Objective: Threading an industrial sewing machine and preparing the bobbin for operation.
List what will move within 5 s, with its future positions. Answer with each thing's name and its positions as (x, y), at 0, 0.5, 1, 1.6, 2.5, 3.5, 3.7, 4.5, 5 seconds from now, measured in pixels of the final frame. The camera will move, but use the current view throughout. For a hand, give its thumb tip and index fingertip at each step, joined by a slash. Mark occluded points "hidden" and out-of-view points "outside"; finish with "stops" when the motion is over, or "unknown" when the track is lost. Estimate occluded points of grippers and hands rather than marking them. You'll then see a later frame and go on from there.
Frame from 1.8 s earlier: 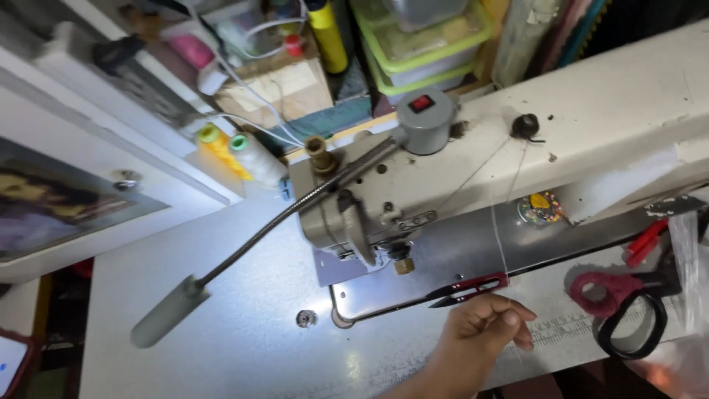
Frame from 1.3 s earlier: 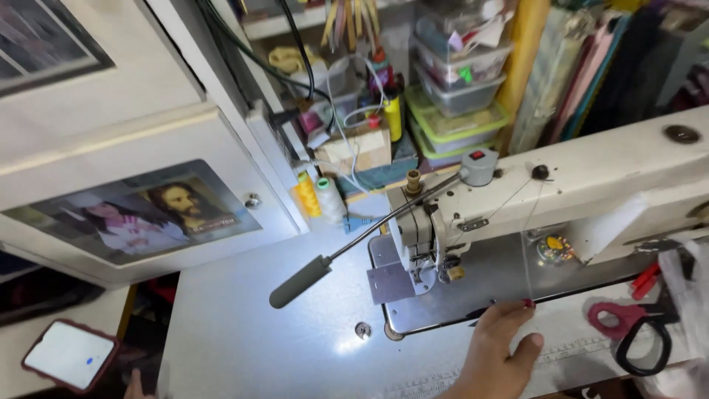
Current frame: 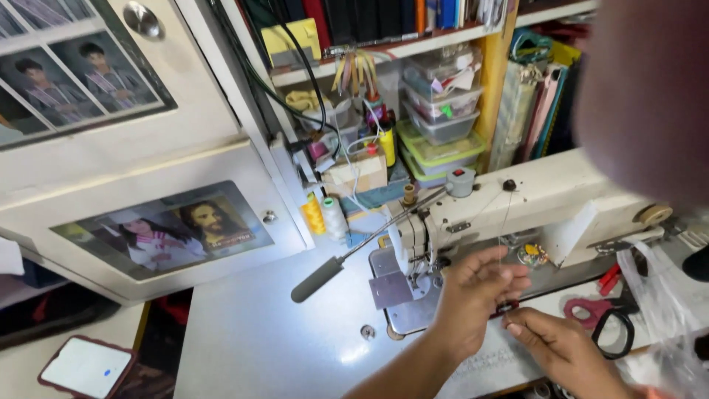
white sewing thread: (503, 235) (480, 303) (470, 311) (474, 318) (544, 230) hidden hidden hidden hidden
left hand: (509, 273)/(508, 250) (466, 298)/(474, 292) (444, 300)/(452, 296) (465, 327)/(472, 321) (471, 309)/(473, 298) (457, 315)/(477, 304) (453, 334)/(472, 320) (416, 364)/(416, 360) (402, 367)/(412, 367)
right hand: (512, 330)/(506, 335) (494, 318)/(480, 318) (490, 311)/(488, 298) (478, 302)/(472, 305) (562, 177)/(561, 181) outside outside (419, 393)/(403, 397) (417, 374)/(411, 366)

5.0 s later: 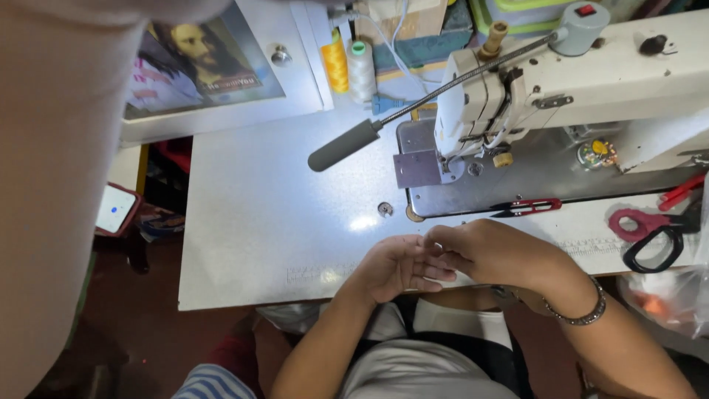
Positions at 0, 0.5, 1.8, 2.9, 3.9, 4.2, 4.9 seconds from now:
left hand: (425, 250)/(437, 252) (408, 265)/(437, 250) (426, 237)/(448, 243) (416, 254)/(433, 240) (419, 258)/(433, 240) (427, 267)/(434, 244) (429, 260)/(436, 243)

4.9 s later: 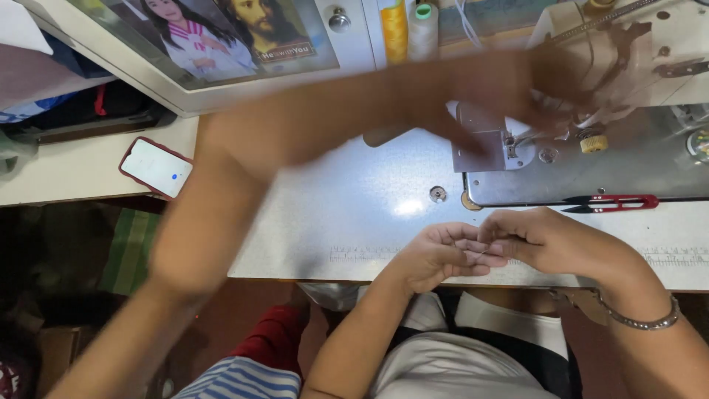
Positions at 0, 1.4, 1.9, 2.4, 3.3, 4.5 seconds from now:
left hand: (478, 259)/(489, 242) (474, 255)/(472, 225) (476, 253)/(479, 258) (473, 251)/(473, 255) (511, 230)/(521, 231) (498, 254)/(506, 255)
right hand: (492, 247)/(485, 249) (496, 251)/(498, 249) (488, 255)/(486, 255) (480, 258)/(472, 235) (521, 244)/(511, 250) (516, 248)/(508, 251)

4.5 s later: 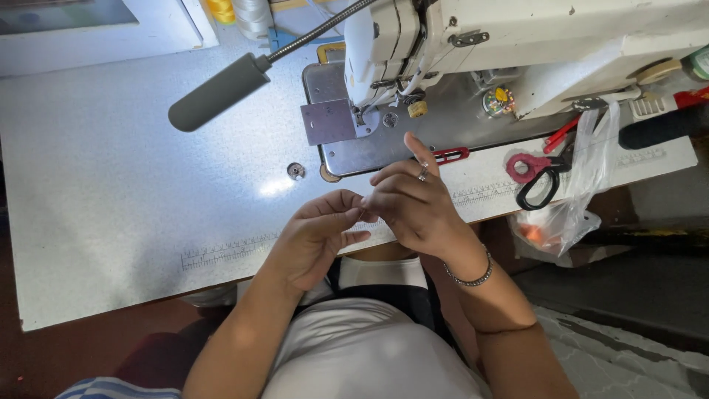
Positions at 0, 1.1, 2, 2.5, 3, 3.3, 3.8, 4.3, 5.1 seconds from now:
left hand: (356, 212)/(364, 211) (361, 215)/(358, 214) (355, 193)/(367, 194) (365, 206)/(369, 201) (342, 207)/(348, 210) (336, 219)/(341, 221) (402, 276)/(401, 279) (484, 211)/(516, 186) (547, 103)/(566, 33)
right hand: (370, 203)/(364, 207) (365, 205)/(361, 202) (363, 196)/(366, 198) (368, 196)/(369, 196) (385, 190)/(386, 196) (387, 191)/(385, 199) (429, 191)/(406, 154) (501, 229)/(497, 231) outside

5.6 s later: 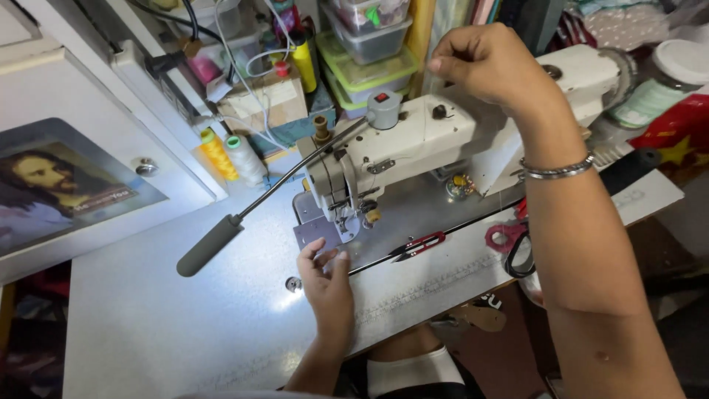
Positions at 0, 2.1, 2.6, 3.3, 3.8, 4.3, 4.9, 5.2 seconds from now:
left hand: (343, 257)/(324, 242) (331, 248)/(332, 229) (330, 249)/(332, 230) (331, 243)/(332, 226) (330, 240)/(328, 226) (353, 240)/(353, 237) (341, 277)/(359, 278) (343, 285)/(355, 291)

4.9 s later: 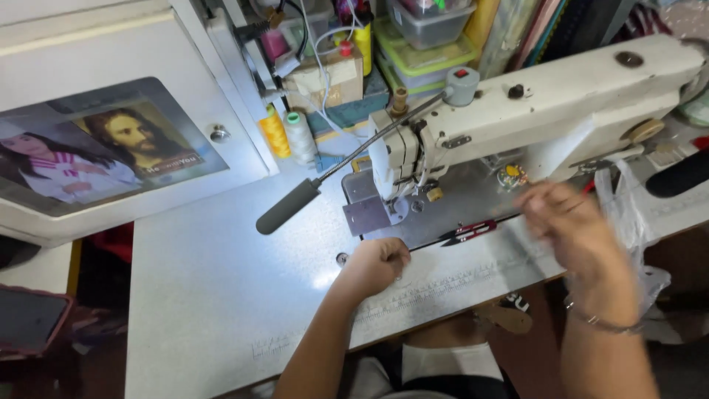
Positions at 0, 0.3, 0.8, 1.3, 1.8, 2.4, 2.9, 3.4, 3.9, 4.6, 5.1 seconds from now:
white sewing thread: hidden (539, 117) (536, 123) (531, 143) (539, 175) stops
dark sewing thread: hidden hidden hidden hidden hidden hidden (413, 292) (426, 292) stops
left hand: (393, 261)/(410, 263) (395, 269)/(407, 275) (398, 272)/(408, 278) (421, 307)/(428, 313) outside (404, 259)/(399, 248) (397, 225)/(399, 220) (398, 223)/(401, 217) (403, 225)/(403, 216) (405, 233)/(411, 225) (404, 231)/(410, 227)
right hand: (528, 201)/(519, 203) (547, 77)/(543, 92) (520, 77)/(524, 89) (551, 173)/(532, 164) (438, 284)/(409, 275) (496, 339)/(492, 351) (446, 372)/(432, 385) (539, 315)/(546, 298) (452, 313)/(454, 296) (545, 300)/(553, 271) (515, 260)/(504, 251)

